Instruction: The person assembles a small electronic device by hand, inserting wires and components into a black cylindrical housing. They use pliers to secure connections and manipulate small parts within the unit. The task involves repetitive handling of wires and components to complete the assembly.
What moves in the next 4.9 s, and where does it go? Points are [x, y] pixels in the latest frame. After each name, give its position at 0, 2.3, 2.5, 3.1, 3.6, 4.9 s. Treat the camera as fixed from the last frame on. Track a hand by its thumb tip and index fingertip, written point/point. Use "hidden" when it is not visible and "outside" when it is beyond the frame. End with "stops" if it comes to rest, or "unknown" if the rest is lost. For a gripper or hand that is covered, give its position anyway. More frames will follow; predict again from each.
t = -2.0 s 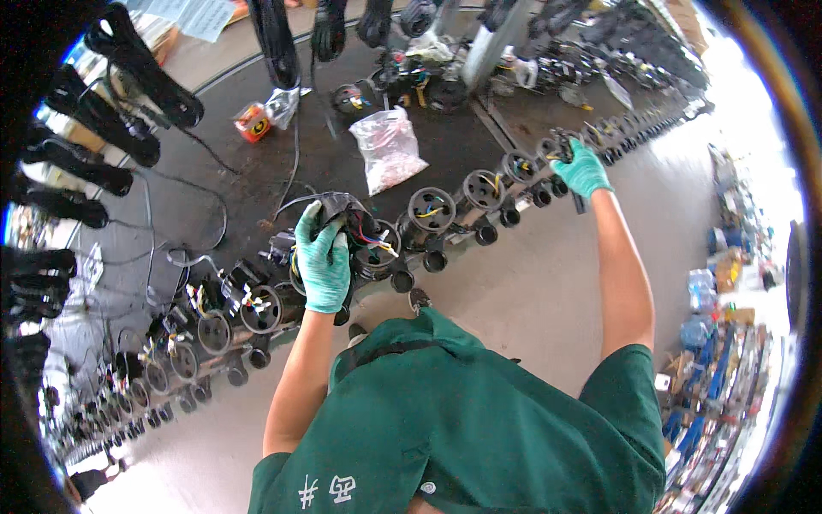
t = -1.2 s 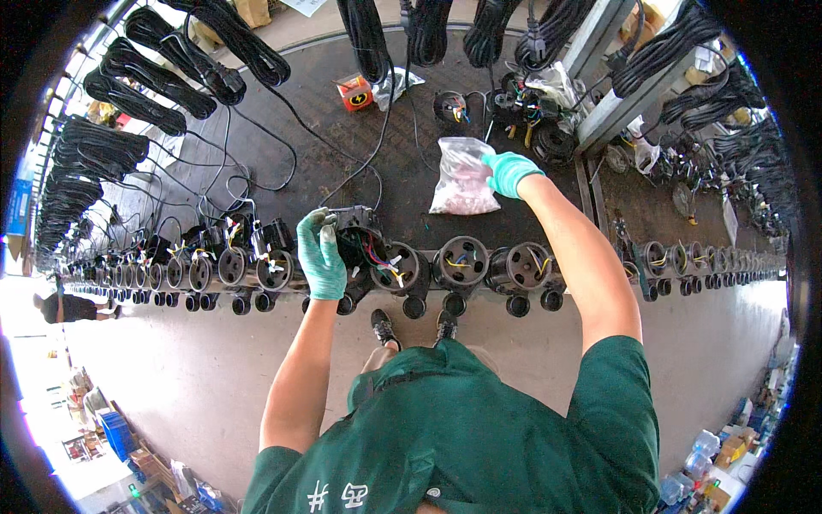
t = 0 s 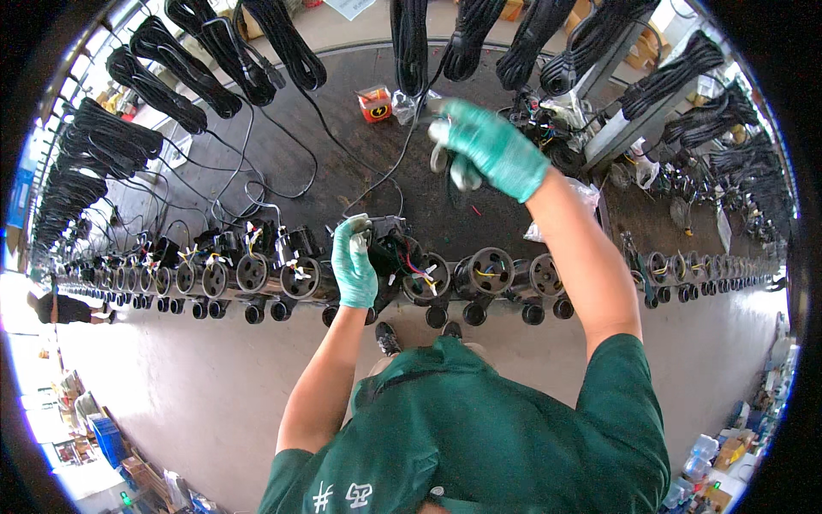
black round housing cap with colored wires: [457, 173] [483, 246] [487, 268] [459, 312] [450, 326] [495, 306]
left hand: [358, 233]/[362, 219] [459, 225]/[461, 202] [464, 240]/[468, 215] [456, 269]/[467, 248] [445, 284]/[464, 267] [472, 275]/[486, 251]
right hand: [433, 132]/[425, 114] [518, 236]/[512, 230] [512, 227]/[509, 200] [516, 190]/[504, 222] [472, 254]/[458, 247] [508, 256]/[511, 245]

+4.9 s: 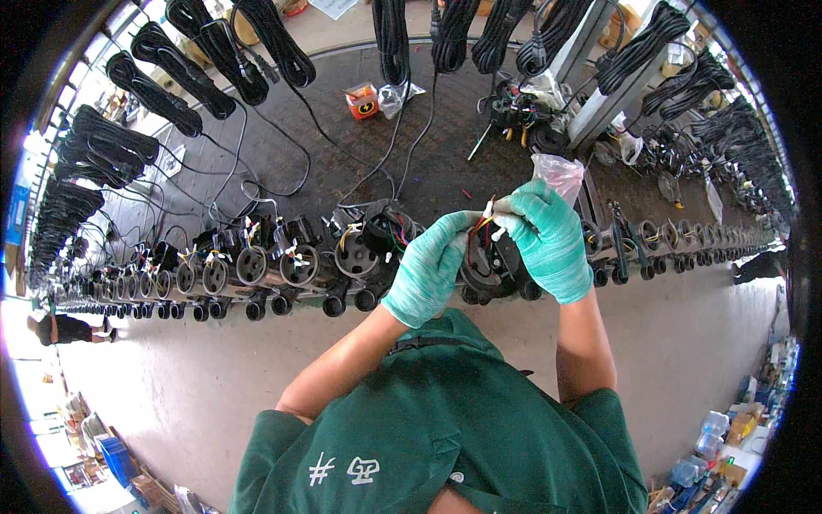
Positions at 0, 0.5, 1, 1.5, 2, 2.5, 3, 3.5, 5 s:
black round housing cap with colored wires: [491, 261] [492, 265] [482, 232] [465, 134] [448, 178] [450, 193] [460, 193] stops
left hand: [467, 241]/[478, 219] [474, 236]/[473, 218] [473, 208]/[492, 188] [491, 177]/[500, 165] [471, 219]/[479, 207] [465, 238]/[468, 227] [467, 235]/[469, 228] [473, 243]/[475, 228] [469, 243]/[471, 229]
right hand: [499, 219]/[500, 208] [491, 225]/[492, 214] [496, 201]/[482, 188] [517, 198]/[523, 191] [480, 252]/[483, 248] [479, 249]/[481, 239] [483, 236]/[485, 231] [482, 236]/[482, 230] [485, 221]/[487, 239]

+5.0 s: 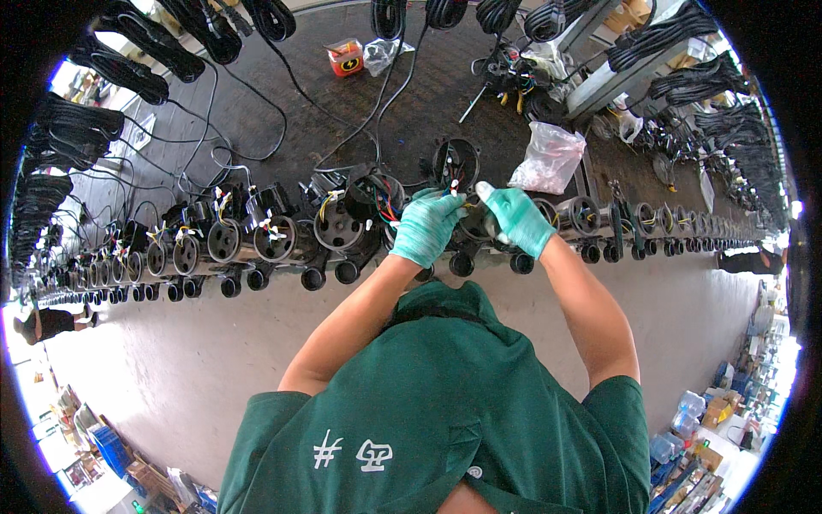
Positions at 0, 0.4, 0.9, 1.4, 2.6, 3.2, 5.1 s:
crimping pliers with dark green handles: [623, 218] [623, 218] [623, 218] [623, 218] [623, 218] [623, 218] [485, 241]
right hand: [480, 191]/[480, 210] [483, 210]/[472, 202] [471, 200]/[472, 208] [549, 165]/[547, 164] [482, 210]/[478, 199] [470, 206]/[471, 201] [478, 267]/[489, 214]

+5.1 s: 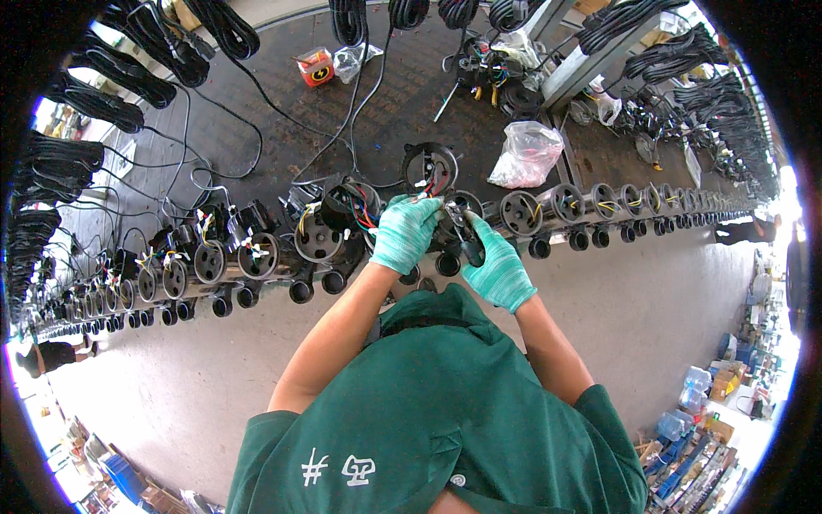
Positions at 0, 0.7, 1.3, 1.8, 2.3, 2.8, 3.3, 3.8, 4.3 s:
crimping pliers with dark green handles: [467, 239] [466, 239] [465, 237] [464, 236] [548, 198] [557, 189] [565, 197] stops
black round housing cap with colored wires: [430, 170] [434, 170] [436, 170] [438, 170] [434, 167] [448, 169] [446, 166] [459, 169] [457, 170]
left hand: [436, 214]/[440, 200] [437, 216]/[446, 204] [440, 218]/[444, 206] [438, 218]/[443, 206] [440, 218]/[443, 203] [444, 222]/[448, 207] stops
right hand: [463, 265]/[470, 211] [464, 267]/[470, 211] [463, 264]/[471, 211] [466, 261]/[468, 210] [532, 216]/[549, 174] [523, 191]/[525, 179] [452, 190]/[435, 169] [450, 186]/[454, 177] [451, 190]/[454, 185]

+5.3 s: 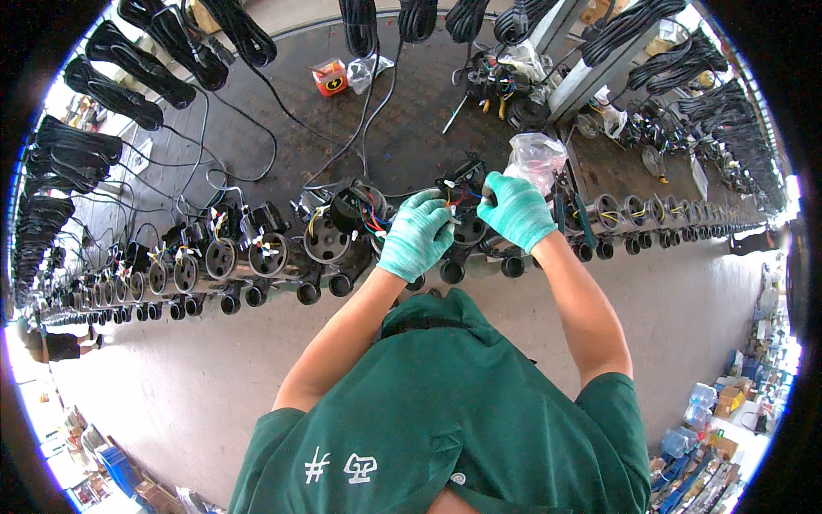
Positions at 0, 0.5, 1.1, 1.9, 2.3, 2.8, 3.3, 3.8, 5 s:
black round housing cap with colored wires: [464, 180] [461, 180] [439, 183] [437, 182] [457, 177] [456, 177] [450, 176] [453, 176] [462, 179]
left hand: [449, 226]/[450, 214] [442, 216]/[452, 193] [438, 206]/[416, 161] [436, 211]/[443, 202] [455, 209]/[458, 203] [453, 209]/[456, 203] [458, 212]/[461, 199] [457, 212]/[460, 202] [461, 215]/[464, 206]
right hand: [484, 199]/[488, 192] [456, 215]/[459, 210] [491, 197]/[493, 183] [468, 216]/[475, 211] [487, 217]/[486, 209] [486, 203]/[480, 196] [475, 203]/[475, 198] [472, 205]/[476, 200] [474, 213]/[479, 209]

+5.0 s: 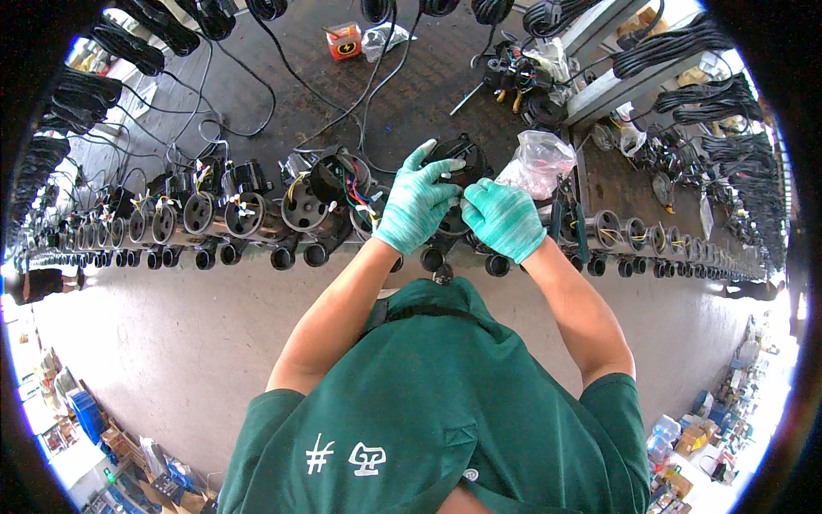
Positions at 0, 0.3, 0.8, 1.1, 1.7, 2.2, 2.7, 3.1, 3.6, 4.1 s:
right hand: [465, 203]/[471, 199] [476, 194]/[468, 199] [471, 203]/[469, 193] [467, 199]/[466, 204] [549, 166]/[544, 165] [538, 171]/[538, 168] [560, 150]/[554, 134] [481, 197]/[480, 188] [464, 194]/[466, 187] [539, 212]/[565, 184]

